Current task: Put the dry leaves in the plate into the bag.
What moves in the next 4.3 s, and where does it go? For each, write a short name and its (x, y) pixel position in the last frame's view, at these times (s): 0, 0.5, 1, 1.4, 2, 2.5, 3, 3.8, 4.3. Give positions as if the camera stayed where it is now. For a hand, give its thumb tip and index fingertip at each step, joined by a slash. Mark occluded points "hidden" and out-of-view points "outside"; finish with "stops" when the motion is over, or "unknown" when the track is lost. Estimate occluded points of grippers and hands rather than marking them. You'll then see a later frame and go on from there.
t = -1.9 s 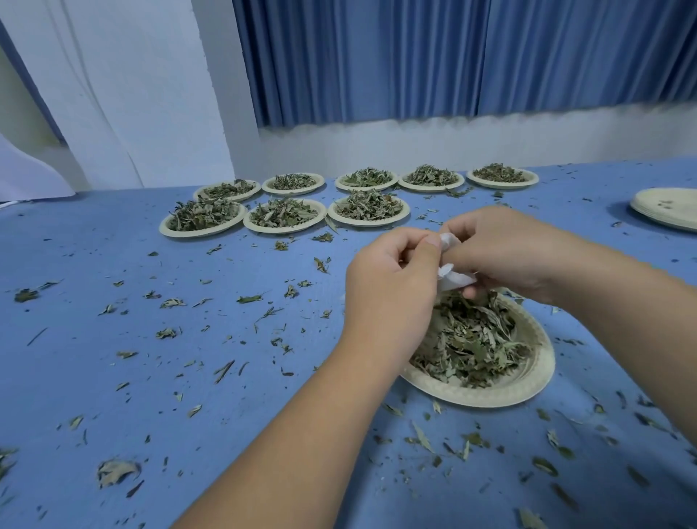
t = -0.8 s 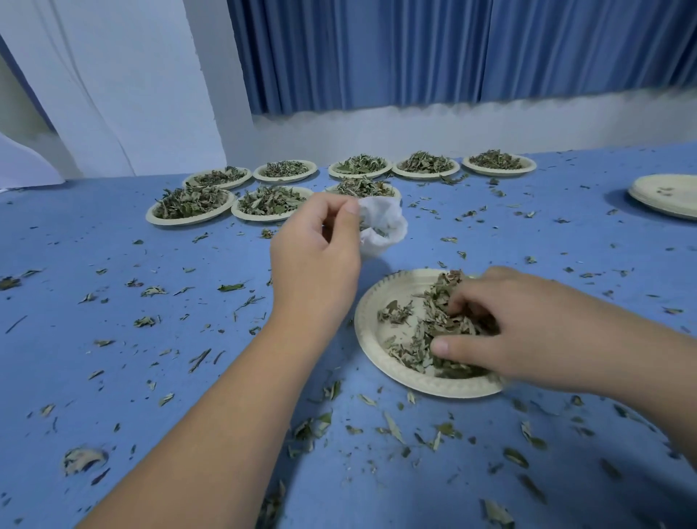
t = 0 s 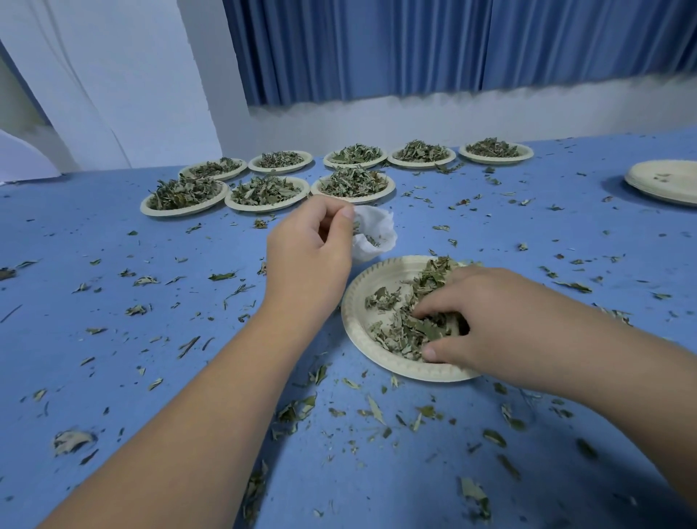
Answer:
small white mesh bag: (371, 232) (380, 240) (383, 244) (386, 246) (403, 255) (419, 267) (419, 283) (305, 267) (299, 265)
handful of dry leaves: (438, 319) (433, 314) (436, 308) (442, 285) (435, 277) (434, 267) (431, 273) (419, 287) (420, 279)
left hand: (346, 206)/(363, 218) (356, 215)/(370, 228) (358, 220)/(372, 231) (362, 221)/(376, 235) (386, 236)/(395, 243) (404, 246)/(410, 250) (415, 248)/(428, 256) (406, 242)/(424, 254) (402, 234)/(423, 243)
right hand: (407, 348)/(394, 304) (408, 341)/(429, 332) (421, 322)/(436, 319) (438, 290)/(450, 294) (443, 268)/(450, 277) (437, 266)/(446, 276) (418, 263)/(416, 259) (409, 258)/(408, 263) (425, 269)/(404, 244)

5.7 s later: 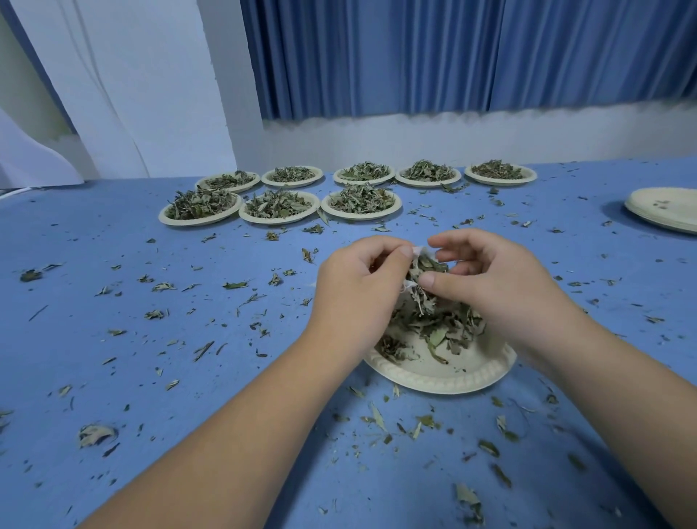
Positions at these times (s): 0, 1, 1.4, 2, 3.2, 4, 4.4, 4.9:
small white mesh bag: (416, 273) (400, 265) (400, 268) (410, 272) (424, 275) (415, 269) (412, 271) (406, 263)
handful of dry leaves: (427, 278) (412, 270) (417, 272) (419, 264) hidden (410, 256) hidden hidden
left hand: (409, 245)/(427, 253) (385, 239)/(404, 246) (391, 238)/(409, 248) (399, 240)/(416, 245) (406, 243)/(428, 253) (396, 234)/(415, 242) (400, 236)/(417, 247) (392, 228)/(409, 244)
right hand: (414, 278)/(424, 240) (407, 270)/(410, 239) (402, 299)/(392, 245) (418, 272)/(408, 254) (403, 259)/(428, 235) (408, 276)/(399, 266) (408, 268)/(398, 267) (408, 269)/(404, 256)

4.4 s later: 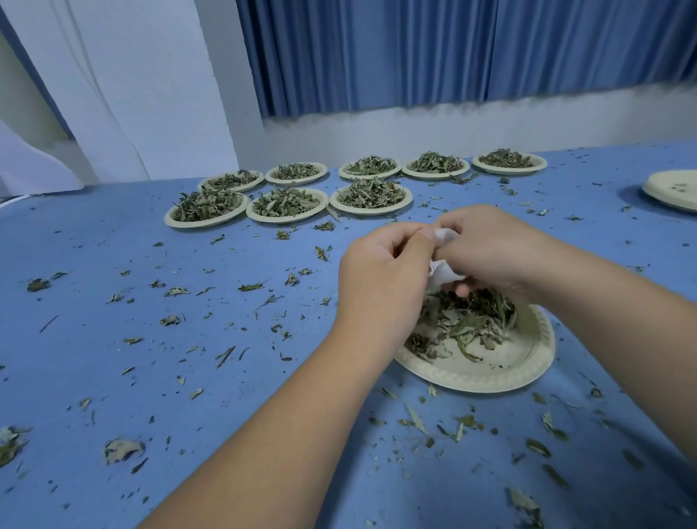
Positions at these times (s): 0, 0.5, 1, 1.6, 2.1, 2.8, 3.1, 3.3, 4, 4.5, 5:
small white mesh bag: (442, 265) (436, 257) (398, 234) (374, 233) (374, 234) (385, 238) (388, 240) (387, 241) (401, 252) (417, 267) (440, 284)
handful of dry leaves: (476, 314) (476, 314) (476, 314) (476, 314) (477, 311) (461, 317) (454, 319) (451, 323) (453, 320) (489, 288) (474, 280)
left hand: (430, 229)/(451, 240) (421, 221)/(443, 237) (366, 199)/(389, 214) (338, 194)/(363, 204) (344, 194)/(364, 204) (356, 203)/(376, 208) (360, 207)/(378, 212) (358, 208)/(376, 214) (376, 218)/(397, 227) (396, 233)/(407, 247) (428, 249)/(432, 262)
right hand: (434, 262)/(424, 261) (435, 263)/(433, 250) (472, 249)/(473, 220) (442, 338)/(437, 279) (449, 342)/(435, 285) (439, 330)/(421, 304) (436, 328)/(410, 289) (433, 326)/(417, 310) (439, 316)/(436, 322) (470, 288)/(466, 285) (453, 282)/(443, 281)

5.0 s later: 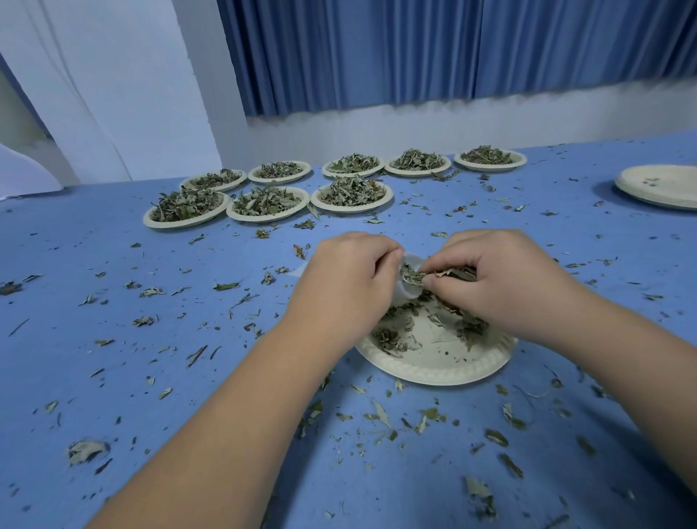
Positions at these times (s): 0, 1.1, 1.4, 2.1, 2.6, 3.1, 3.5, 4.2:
handful of dry leaves: (436, 275) (418, 274) (405, 266) (416, 269) (424, 268) (416, 267) (416, 266) (412, 257)
left hand: (395, 245)/(400, 258) (404, 242)/(426, 258) (397, 239)/(419, 251) (396, 238)/(413, 254) (397, 238)/(415, 255) (403, 239)/(422, 253) (392, 231)/(413, 244) (405, 232)/(427, 239)
right hand: (420, 278)/(411, 276) (402, 265)/(398, 274) (410, 259)/(419, 291) (421, 274)/(414, 268) (423, 262)/(410, 241) (425, 262)/(409, 241) (425, 245)/(418, 221) (415, 262)/(405, 253)

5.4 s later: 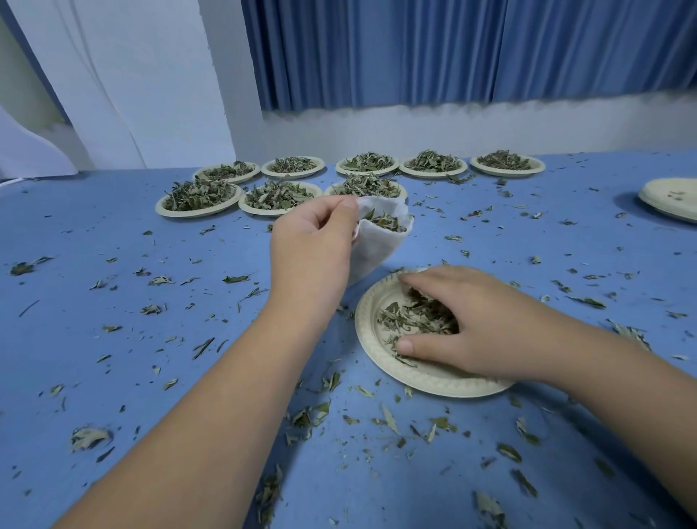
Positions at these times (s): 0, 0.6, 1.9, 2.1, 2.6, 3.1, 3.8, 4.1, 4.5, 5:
small white mesh bag: (377, 236) (383, 237) (376, 235) (397, 250) (429, 281) (431, 290) (430, 284) (429, 284) (416, 257) (427, 276)
handful of dry leaves: (383, 221) (389, 225) (376, 231) (395, 249) hidden hidden hidden hidden hidden hidden
handful of dry leaves: (423, 316) (422, 332) (438, 317) (453, 278) (446, 272) (449, 278) (435, 268) (427, 269) (423, 253) (429, 255)
left hand: (352, 202)/(372, 217) (358, 204)/(374, 224) (347, 201)/(366, 204) (375, 214)/(387, 223) (419, 244)/(425, 256) (423, 248)/(436, 261) (417, 239)/(438, 252) (418, 243)/(443, 259) (398, 220)/(421, 233) (419, 232)/(444, 246)
right hand: (392, 345)/(385, 267) (395, 350)/(370, 317) (407, 319)/(401, 317) (427, 282)/(430, 283) (437, 263)/(436, 274) (421, 280)/(422, 271) (434, 269)/(415, 258) (430, 270)/(423, 269) (426, 280)/(443, 233) (430, 266)/(426, 258)

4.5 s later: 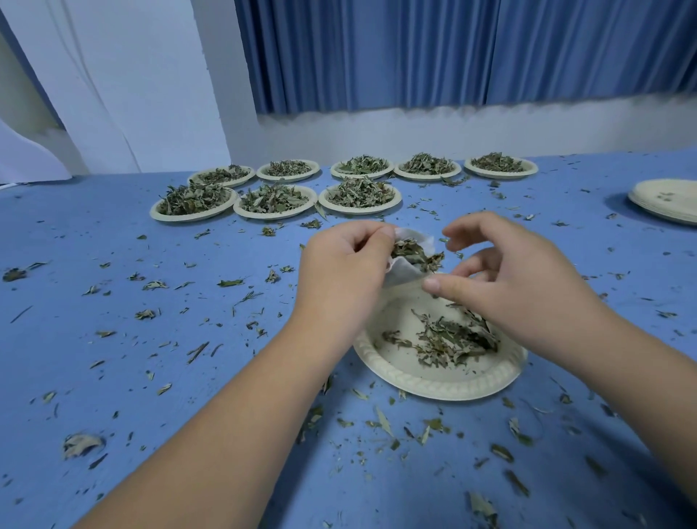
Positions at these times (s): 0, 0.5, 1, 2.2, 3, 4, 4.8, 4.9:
small white mesh bag: (408, 260) (420, 278) (412, 254) (398, 251) (398, 253) (390, 247) (421, 279) (411, 275)
handful of dry leaves: (415, 255) (422, 258) (404, 237) hidden hidden hidden hidden hidden
handful of dry leaves: (457, 338) (457, 338) (457, 338) (457, 338) (458, 339) (453, 332) (432, 254) (418, 248)
left hand: (390, 223)/(413, 235) (412, 235)/(436, 249) (391, 220)/(416, 227) (375, 207)/(399, 217) (377, 211)/(400, 222) (366, 203)/(384, 214) (402, 231)/(423, 251) (393, 224)/(417, 242)
right hand: (418, 282)/(435, 236) (422, 268)/(418, 261) (454, 261)/(411, 244) (446, 367)/(461, 329) (435, 367)/(439, 316) (435, 329)/(427, 336) (419, 251)/(403, 258) (404, 250)/(395, 242)

